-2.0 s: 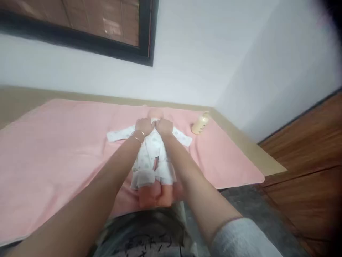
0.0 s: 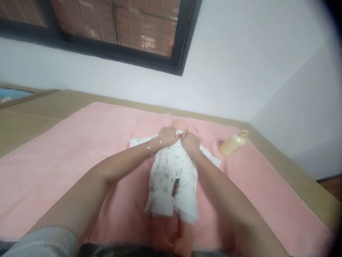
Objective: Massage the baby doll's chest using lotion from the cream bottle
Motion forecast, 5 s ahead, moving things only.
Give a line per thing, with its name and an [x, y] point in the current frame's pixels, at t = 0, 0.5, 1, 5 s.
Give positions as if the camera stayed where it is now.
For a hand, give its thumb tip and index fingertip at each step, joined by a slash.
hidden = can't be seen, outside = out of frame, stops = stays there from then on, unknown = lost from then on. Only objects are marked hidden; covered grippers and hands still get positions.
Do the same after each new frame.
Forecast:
baby doll in white patterned onesie: [175, 166] [176, 161] [175, 159] [176, 155]

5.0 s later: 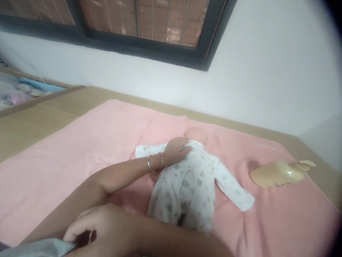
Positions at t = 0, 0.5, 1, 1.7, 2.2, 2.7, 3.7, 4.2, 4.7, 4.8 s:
left hand: [190, 146]/[187, 149] [190, 146]/[187, 149] [189, 146]/[185, 149] [188, 145]/[187, 145] [189, 143]/[187, 144] [190, 142]/[189, 142] [191, 144]/[186, 147] stops

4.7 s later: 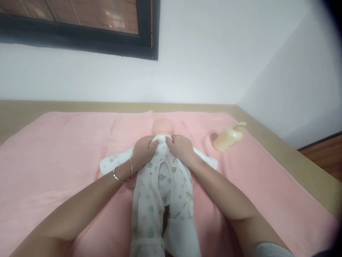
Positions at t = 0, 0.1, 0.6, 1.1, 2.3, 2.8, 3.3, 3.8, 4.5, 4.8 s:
left hand: [157, 140]/[156, 147] [157, 140]/[156, 147] [158, 140]/[156, 145] [157, 140]/[156, 146] [157, 140]/[156, 146] [157, 140]/[156, 146] [146, 139]/[151, 135] [151, 141]/[155, 137] [149, 141]/[152, 134] [148, 142]/[151, 134]
right hand: [168, 137]/[171, 143] [168, 137]/[171, 143] [168, 137]/[171, 143] [168, 137]/[171, 143] [168, 137]/[171, 143] [168, 136]/[172, 145] [156, 153]/[148, 144] [157, 152]/[151, 145] [155, 154]/[153, 138] [153, 155]/[153, 135]

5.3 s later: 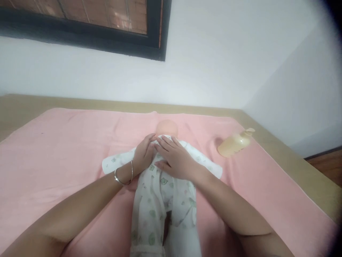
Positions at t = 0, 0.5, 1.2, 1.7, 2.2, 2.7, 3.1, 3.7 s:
left hand: [153, 143]/[155, 134] [154, 143]/[157, 135] [155, 143]/[160, 141] unknown
right hand: [157, 163]/[154, 145] [159, 157]/[159, 136] [158, 157]/[158, 138] [158, 159]/[156, 144] [158, 159]/[156, 143] [158, 158]/[157, 143] [227, 125]/[216, 114] [245, 117]/[236, 116]

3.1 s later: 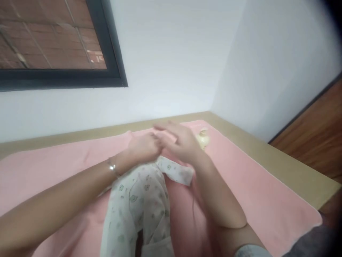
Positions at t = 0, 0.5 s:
right hand: [160, 138]/[153, 130] [200, 122]/[195, 122]

